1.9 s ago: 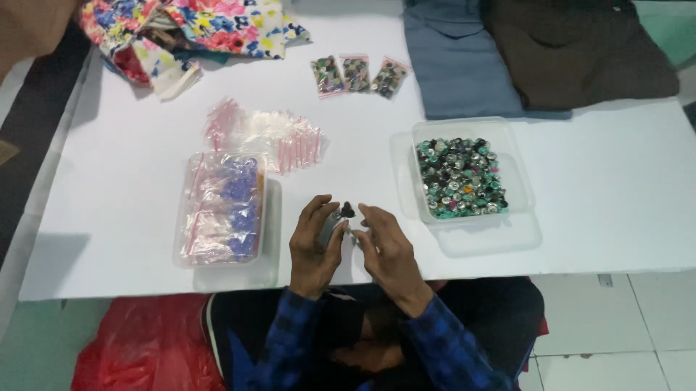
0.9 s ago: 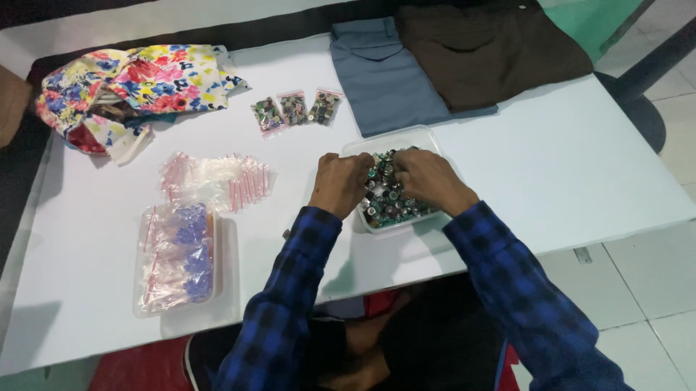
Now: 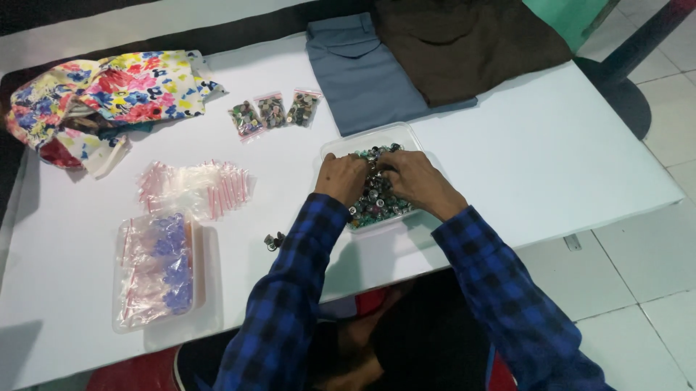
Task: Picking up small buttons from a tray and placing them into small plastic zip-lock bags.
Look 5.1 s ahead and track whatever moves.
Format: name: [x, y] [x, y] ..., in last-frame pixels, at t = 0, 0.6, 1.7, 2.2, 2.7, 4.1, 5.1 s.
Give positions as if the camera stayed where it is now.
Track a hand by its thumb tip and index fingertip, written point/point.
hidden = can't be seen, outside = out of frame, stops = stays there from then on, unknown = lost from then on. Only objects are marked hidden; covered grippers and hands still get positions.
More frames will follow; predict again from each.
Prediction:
small clear zip-lock bag: hidden hidden hidden hidden hidden [208, 206] [214, 185]
bunch of small dark buttons: [274, 241] [274, 241] [274, 241] [274, 241] [268, 250] [251, 253] [255, 257]
left hand: [357, 176]/[358, 178] [353, 179]/[354, 174] [356, 173]/[359, 158] [257, 262]/[248, 258] [268, 267]/[249, 244] [223, 252]/[216, 236] [238, 255]/[222, 236]
right hand: [383, 174]/[374, 166] [385, 174]/[377, 166] [366, 171]/[350, 161] [280, 261]/[277, 261] [278, 258]/[275, 235] [242, 242]/[236, 231] [222, 219]/[208, 211]

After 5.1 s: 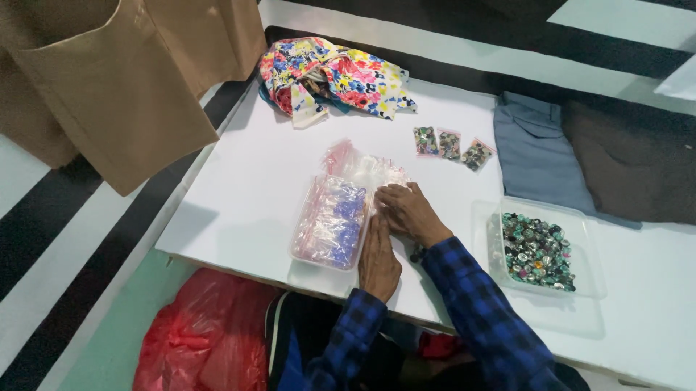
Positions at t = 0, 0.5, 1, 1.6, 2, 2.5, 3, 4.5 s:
small clear zip-lock bag: [398, 180] [399, 181] [404, 181] [433, 195] [434, 232] [442, 251] [449, 256] [469, 288]
left hand: [389, 246]/[386, 223] [385, 243]/[379, 214] [389, 243]/[379, 212] [412, 238]/[391, 212] [426, 237]/[408, 221] [443, 258]/[422, 238] [459, 268]/[453, 258] [462, 280]/[464, 290]
right hand: [383, 209]/[375, 197] [382, 212]/[377, 201] [385, 203]/[380, 199] [453, 185]/[439, 188] [448, 236]/[444, 230] [452, 256]/[455, 254] [460, 263]/[470, 256] [490, 315]/[469, 292]

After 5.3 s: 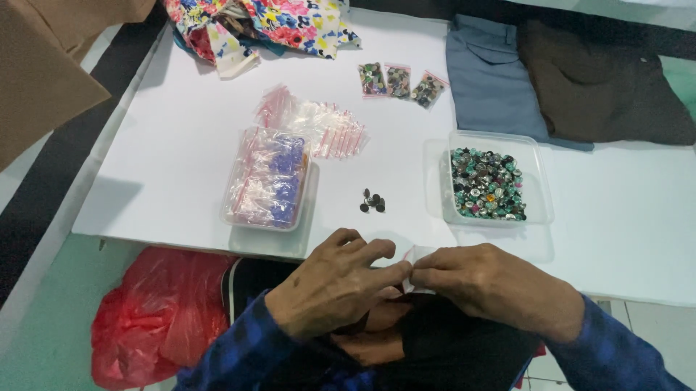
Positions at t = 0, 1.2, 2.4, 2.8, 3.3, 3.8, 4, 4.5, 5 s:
small clear zip-lock bag: [409, 272] [375, 243] [348, 199] [354, 200] [350, 205] [332, 190] [337, 195] [349, 200] [342, 198]
left hand: [399, 288]/[406, 269] [358, 240]/[372, 227] [337, 206]/[336, 197] [342, 207]/[344, 197] [347, 209]/[346, 203] [322, 195]/[321, 190] [329, 199]/[327, 194] [344, 205]/[344, 198] [334, 201]/[332, 195]
right hand: [441, 291]/[407, 282] [400, 242]/[384, 238] [383, 207]/[380, 194] [391, 206]/[388, 198] [365, 195]/[357, 182] [382, 202]/[377, 192] [374, 207]/[368, 199] [379, 192]/[374, 183] [377, 194]/[369, 183]

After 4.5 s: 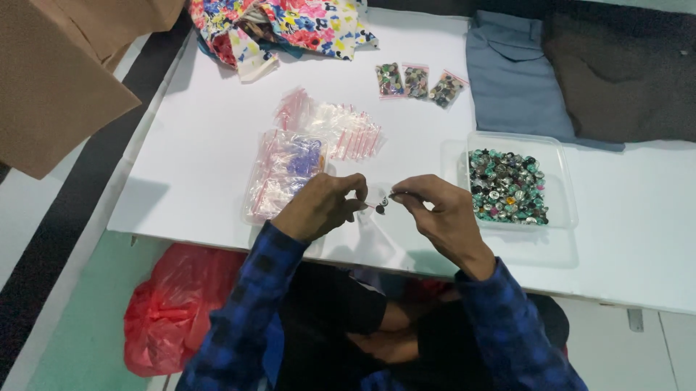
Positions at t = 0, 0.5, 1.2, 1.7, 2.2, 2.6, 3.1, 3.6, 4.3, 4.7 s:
small clear zip-lock bag: [368, 203] [361, 201] [362, 202] [364, 210] [355, 203] [360, 207] [374, 214] [384, 222] [350, 195] [295, 158]
bunch of small dark buttons: [382, 205] [382, 205] [357, 213] [360, 215] [351, 213] [360, 217] [372, 222] [382, 229] [338, 219] [275, 165]
left hand: [363, 208]/[363, 201] [353, 203]/[351, 198] [355, 203]/[354, 199] [363, 204]/[360, 200] [350, 205]/[347, 201] [358, 206]/[355, 200] [381, 210]/[370, 193] [385, 213]/[380, 212] [337, 197]/[336, 191] [292, 150]/[295, 142]
right hand: [398, 195]/[394, 187] [395, 197]/[388, 186] [398, 191]/[395, 185] [375, 190]/[369, 174] [387, 205]/[381, 199] [372, 197]/[372, 173] [386, 212]/[384, 196] [393, 212]/[387, 209] [375, 187]/[379, 178] [311, 170]/[318, 144]

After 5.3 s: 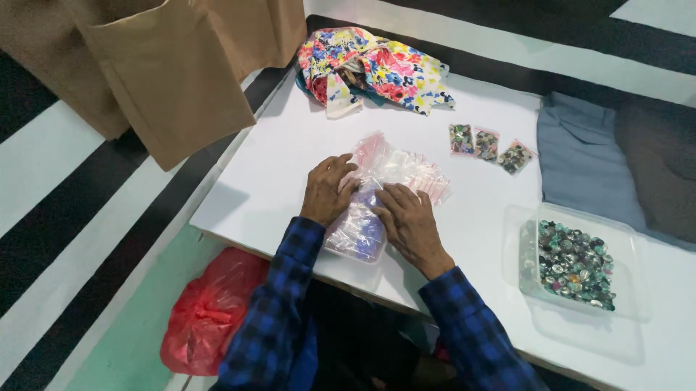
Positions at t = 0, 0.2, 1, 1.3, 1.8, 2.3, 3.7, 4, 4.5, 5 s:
left hand: [359, 180]/[358, 168] [359, 184]/[359, 174] [352, 173]/[357, 162] [348, 169]/[351, 158] [539, 244]/[543, 237] [546, 245]/[557, 238] [569, 239]/[589, 231] [560, 244]/[570, 243] [528, 244]/[529, 253] [532, 248]/[533, 251]
right hand: [375, 211]/[374, 192] [370, 214]/[374, 192] [375, 217]/[378, 190] [381, 222]/[387, 195] [568, 253]/[561, 245] [590, 269]/[578, 267] [595, 264]/[583, 251] [598, 264]/[589, 254] [564, 266]/[555, 254] [595, 263]/[593, 258]

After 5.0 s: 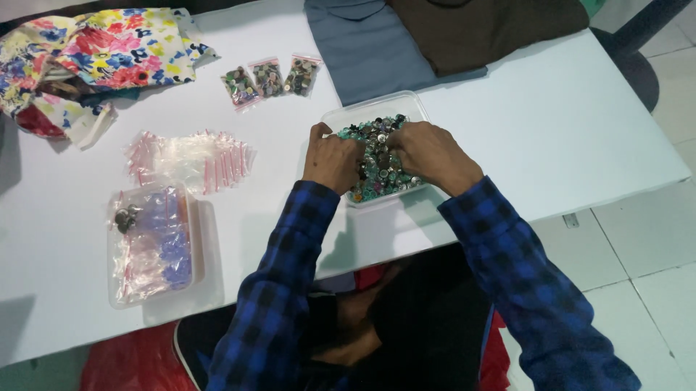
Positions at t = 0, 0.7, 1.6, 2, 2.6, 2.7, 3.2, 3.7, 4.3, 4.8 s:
left hand: [349, 164]/[352, 166] [355, 158]/[363, 157] [353, 164]/[360, 138] [367, 153]/[366, 145] [358, 146]/[363, 138] [359, 146]/[366, 138] [351, 148]/[356, 129] [356, 149]/[366, 140] stops
right hand: [395, 148]/[395, 142] [395, 139]/[389, 134] [383, 155]/[380, 154] [375, 147]/[370, 151] [379, 154]/[373, 154] [381, 146]/[376, 145] [381, 133]/[372, 126] [392, 155]/[386, 150] [389, 144]/[379, 146] [386, 149]/[390, 143]

